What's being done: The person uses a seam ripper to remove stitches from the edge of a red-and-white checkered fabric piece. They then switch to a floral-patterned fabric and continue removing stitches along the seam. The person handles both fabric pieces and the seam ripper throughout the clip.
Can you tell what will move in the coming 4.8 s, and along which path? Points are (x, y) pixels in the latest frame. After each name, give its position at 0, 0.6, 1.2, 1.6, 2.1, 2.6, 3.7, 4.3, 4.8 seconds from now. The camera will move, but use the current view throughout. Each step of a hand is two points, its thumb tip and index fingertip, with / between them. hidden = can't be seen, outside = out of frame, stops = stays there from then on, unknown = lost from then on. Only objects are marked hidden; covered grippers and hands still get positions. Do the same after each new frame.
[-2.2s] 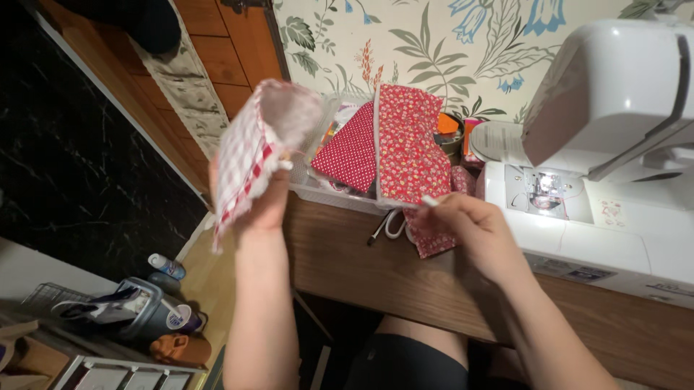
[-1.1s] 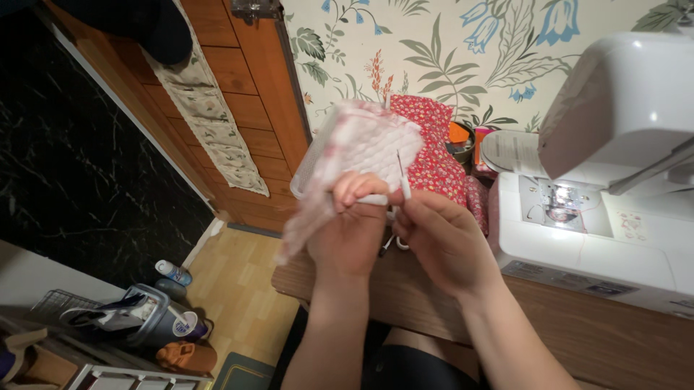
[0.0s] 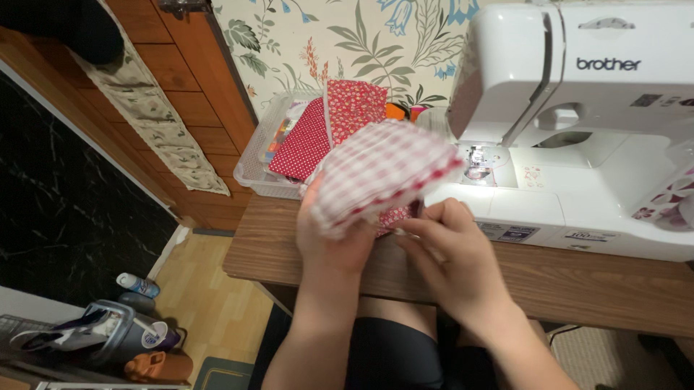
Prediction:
pink-and-white checkered fabric piece: (382, 173) (375, 162) (405, 160) (376, 179) (415, 232) (408, 227) (401, 211) (400, 211) (420, 208)
white-handled seam ripper: (401, 231) (399, 215) (466, 204) (503, 198) (491, 222) (500, 218) (490, 244) (484, 243) (471, 254)
left hand: (324, 171)/(357, 143) (316, 174)/(348, 146) (330, 167)/(370, 134) (360, 207)/(365, 178) (378, 226)/(378, 191) (343, 203)/(365, 186) (378, 225)/(345, 173) (332, 212)/(352, 199) (376, 211)/(368, 207)
right hand: (405, 241)/(402, 223) (395, 220)/(391, 204) (417, 215)/(407, 204) (525, 182)/(508, 178) (454, 230)/(460, 185) (474, 218)/(471, 190) (456, 249)/(454, 213) (456, 243)/(454, 227) (449, 237)/(448, 210)

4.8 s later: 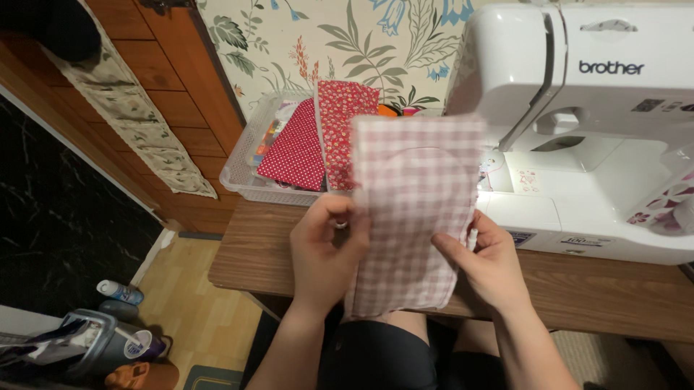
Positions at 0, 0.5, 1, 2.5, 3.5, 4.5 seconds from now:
pink-and-white checkered fabric piece: (412, 211) (395, 245) (388, 263) (395, 210) (353, 219) (333, 248)
white-handled seam ripper: (463, 256) (444, 271) (430, 241) (480, 227) (479, 248) hidden
left hand: (368, 215)/(360, 211) (389, 255)/(389, 244) (384, 243)/(380, 237) (337, 242)/(315, 217) (345, 257)/(355, 229) (349, 293)/(332, 255)
right hand: (441, 239)/(440, 213) (409, 263)/(404, 239) (399, 239)/(395, 235) (440, 216)/(455, 193) (455, 235)/(452, 236) (463, 229)/(454, 227)

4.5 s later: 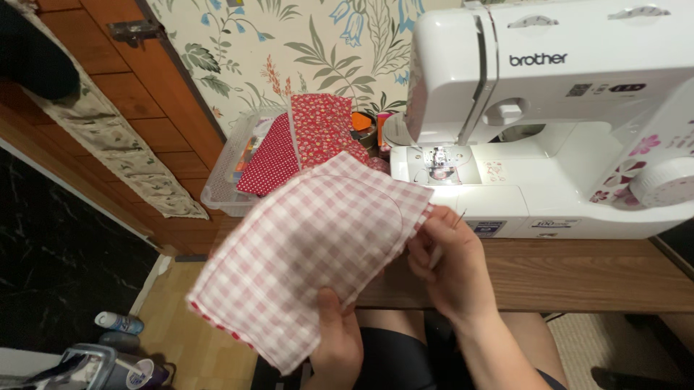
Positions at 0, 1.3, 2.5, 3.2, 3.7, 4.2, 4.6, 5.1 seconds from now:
pink-and-white checkered fabric piece: (311, 251) (371, 210) (371, 206) (378, 206) (385, 210) (373, 207) stops
white-handled seam ripper: hidden (417, 276) (423, 284) (427, 284) (443, 290) stops
left hand: (331, 295)/(314, 260) (379, 272)/(378, 252) (380, 250)/(378, 234) (388, 253)/(379, 233) (393, 254)/(387, 236) (398, 264)/(388, 244) stops
right hand: (432, 222)/(423, 221) (418, 298)/(409, 243) (435, 298)/(417, 256) (438, 300)/(421, 257) (455, 300)/(442, 265) (452, 305)/(437, 269) stops

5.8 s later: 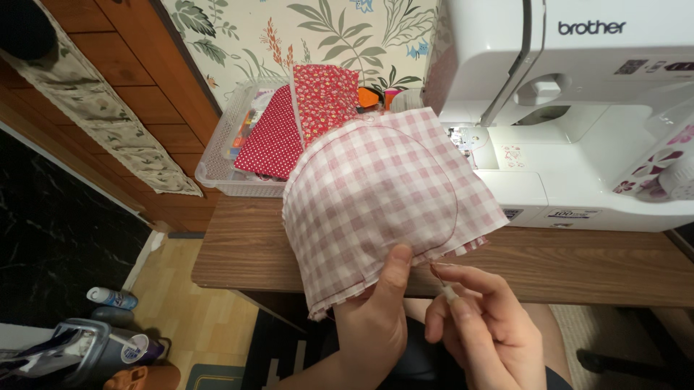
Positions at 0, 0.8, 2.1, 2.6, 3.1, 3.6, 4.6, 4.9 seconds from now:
pink-and-white checkered fabric piece: (380, 200) (397, 206) (416, 238) (394, 226) (367, 242) (290, 187) (367, 218) (384, 224)
white-handled seam ripper: (449, 292) (444, 291) (494, 159) (471, 195) (453, 224) (438, 248) (455, 275) (482, 290)
left hand: (401, 260)/(391, 240) (402, 261)/(405, 250) (310, 207)/(350, 179) (328, 193)/(365, 184) (312, 228)/(345, 198) (197, 199)/(239, 153) (405, 257)/(397, 235) (425, 270)/(417, 249)
right hand: (462, 302)/(443, 269) (453, 305)/(441, 269) (472, 169)/(467, 173) (452, 201)/(443, 185) (408, 218)/(383, 168) (417, 247)/(399, 240) (435, 283)/(433, 252) (473, 306)/(464, 277)

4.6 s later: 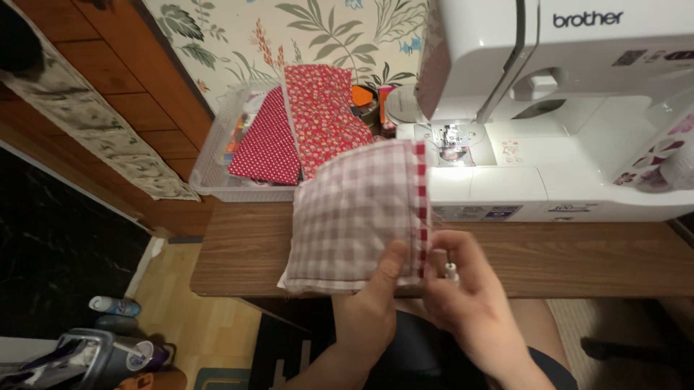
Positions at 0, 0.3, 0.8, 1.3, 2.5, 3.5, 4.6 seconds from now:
pink-and-white checkered fabric piece: (360, 217) (377, 223) (393, 235) (413, 257) (363, 223) (434, 193) (551, 253)
white-handled seam ripper: (451, 271) (479, 285) (473, 300) (578, 237) (476, 295) (465, 316) (562, 300)
left hand: (400, 255)/(391, 233) (420, 268)/(412, 247) (434, 293)/(435, 277) (449, 341)/(458, 309) (417, 273)/(394, 234) (438, 302)/(330, 243) (486, 273)/(521, 215)
right hand: (432, 280)/(429, 248) (470, 301)/(461, 273) (483, 319)/(478, 288) (549, 244)/(545, 211) (483, 313)/(482, 277) (424, 304)/(470, 284) (551, 297)/(551, 275)

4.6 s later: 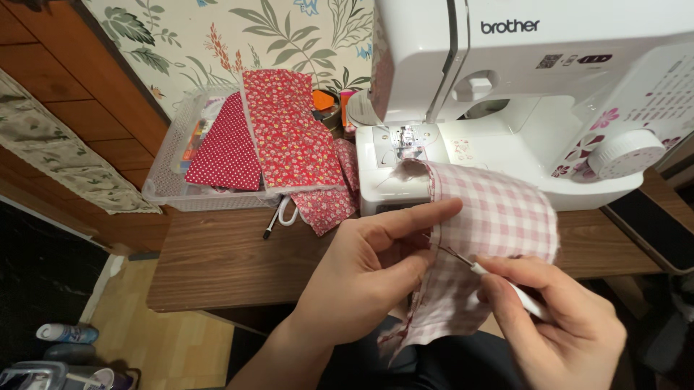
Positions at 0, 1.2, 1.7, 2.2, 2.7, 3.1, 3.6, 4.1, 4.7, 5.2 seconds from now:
pink-and-white checkered fabric piece: (483, 238) (479, 233) (479, 234) (472, 227) (475, 226) (467, 216) (470, 221) (465, 215) (460, 231) (470, 222)
white-handled seam ripper: (501, 284) (492, 295) (491, 301) (486, 300) (488, 300) (485, 301) (483, 292) (480, 290) (482, 290) (484, 296)
left hand: (428, 262)/(457, 206) (420, 269)/(451, 223) (417, 277)/(446, 225) (410, 285)/(439, 222) (413, 289)/(443, 222) (409, 290)/(443, 223) (407, 289)/(441, 226) (404, 283)/(437, 218) (408, 269)/(429, 220) (406, 286)/(438, 224)
right hand: (492, 282)/(491, 261) (484, 296)/(484, 273) (480, 301)/(484, 278) (474, 299)/(479, 278) (477, 300)/(479, 279) (470, 295)/(481, 274) (476, 292)/(471, 275) (473, 292)/(469, 271) (471, 291)/(469, 272) (472, 298)/(475, 276)

